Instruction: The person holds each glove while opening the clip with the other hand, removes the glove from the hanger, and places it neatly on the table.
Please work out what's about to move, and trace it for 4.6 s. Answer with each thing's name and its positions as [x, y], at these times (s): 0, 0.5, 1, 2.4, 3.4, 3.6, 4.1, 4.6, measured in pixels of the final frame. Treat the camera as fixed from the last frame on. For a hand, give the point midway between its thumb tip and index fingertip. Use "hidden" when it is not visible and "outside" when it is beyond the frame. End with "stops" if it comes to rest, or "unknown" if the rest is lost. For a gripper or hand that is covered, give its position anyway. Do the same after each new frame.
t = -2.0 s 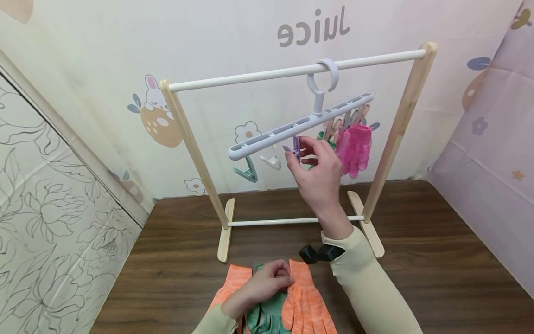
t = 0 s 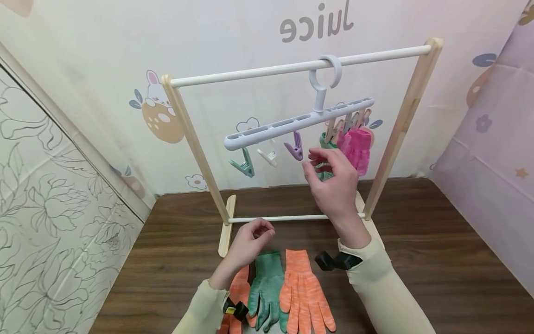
gray plastic clip hanger: [310, 120] [310, 120] [310, 120] [310, 120] [310, 120] [310, 120] [310, 120] [293, 119]
green work glove: [325, 161] [325, 161] [325, 161] [323, 176] [310, 181] [309, 182] [298, 184] [301, 187]
left hand: [282, 233] [284, 223] [282, 218] [285, 220] [285, 212] [292, 202] [304, 176] [319, 152]
right hand: [315, 156] [352, 161] [345, 168] [343, 174] [328, 186] [328, 185] [318, 188] [314, 188]

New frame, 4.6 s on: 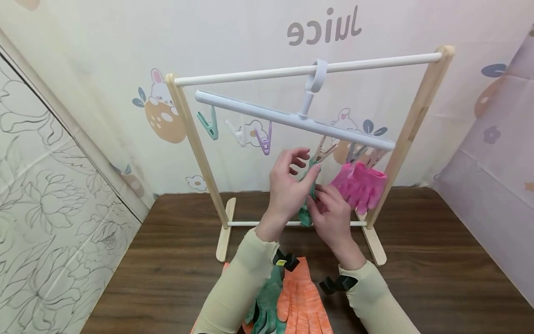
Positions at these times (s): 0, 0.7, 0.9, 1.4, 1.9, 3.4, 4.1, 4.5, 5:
gray plastic clip hanger: [300, 122] [308, 122] stops
green work glove: [310, 194] [308, 208] [307, 209] [313, 206] [323, 201] stops
left hand: [323, 158] [338, 148] [338, 147] [345, 148] [346, 148] [347, 146] [349, 145] [346, 144] [343, 141]
right hand: [317, 194] [317, 194] [319, 194] [329, 185] [337, 181] [341, 182] [347, 181] stops

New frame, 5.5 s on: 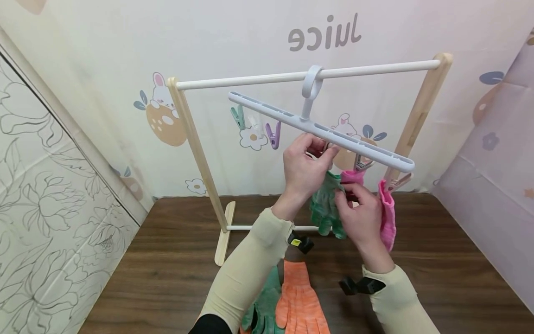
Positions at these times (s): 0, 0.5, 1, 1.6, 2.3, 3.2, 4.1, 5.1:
green work glove: [326, 206] [326, 208] [330, 214] [337, 233] [346, 270] [339, 295] stops
right hand: [348, 190] [350, 195] [349, 203] [353, 213] [359, 246] [345, 276] [348, 260] [362, 208]

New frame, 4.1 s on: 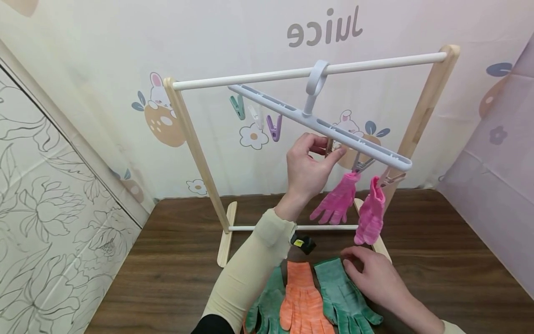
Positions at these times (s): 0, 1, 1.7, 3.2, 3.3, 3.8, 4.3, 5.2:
pink knit glove: [337, 201] [337, 201] [326, 201] [329, 198] [331, 202] [336, 205] [334, 202] [354, 194]
left hand: [347, 146] [346, 147] [346, 145] [348, 146] [347, 146] [345, 146] [343, 154] [371, 158]
right hand: [352, 261] [366, 208] [354, 182] [355, 172] [357, 173] [363, 178] [362, 180] [360, 183]

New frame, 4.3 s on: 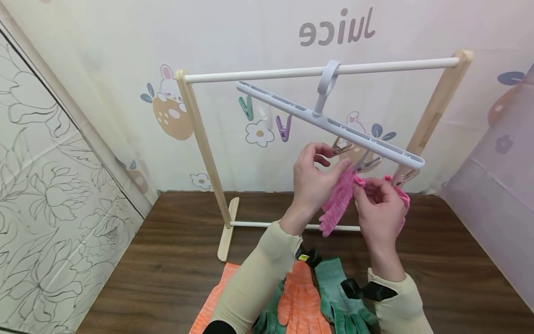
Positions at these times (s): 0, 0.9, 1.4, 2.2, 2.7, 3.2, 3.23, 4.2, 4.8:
pink knit glove: [339, 201] [359, 195] [359, 197] [332, 221] [334, 223] [343, 221] [344, 221] [354, 236] [364, 257]
left hand: [351, 155] [379, 159] [378, 159] [376, 159] [375, 158] [373, 159] stops
right hand: [368, 182] [365, 184] [364, 183] [362, 181] [360, 185] [363, 184] [363, 184] [370, 205] [376, 224]

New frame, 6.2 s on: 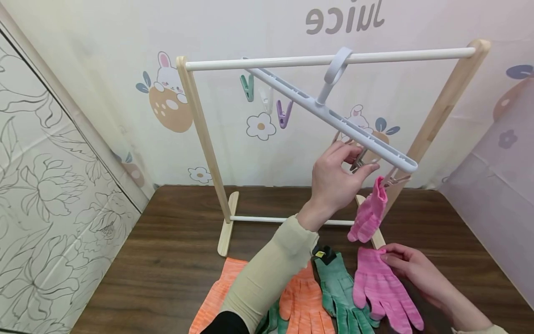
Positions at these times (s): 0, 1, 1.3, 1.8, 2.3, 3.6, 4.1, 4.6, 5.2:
pink knit glove: [369, 212] [369, 212] [369, 212] [369, 212] [369, 212] [369, 207] [366, 210] [370, 206] [372, 202]
left hand: [381, 159] [379, 159] [379, 160] [378, 160] [379, 161] [383, 161] [386, 168] [405, 182] [408, 185]
right hand: [388, 256] [395, 251] [401, 242] [409, 224] [405, 209] [394, 210] [392, 212] [385, 217] [382, 220]

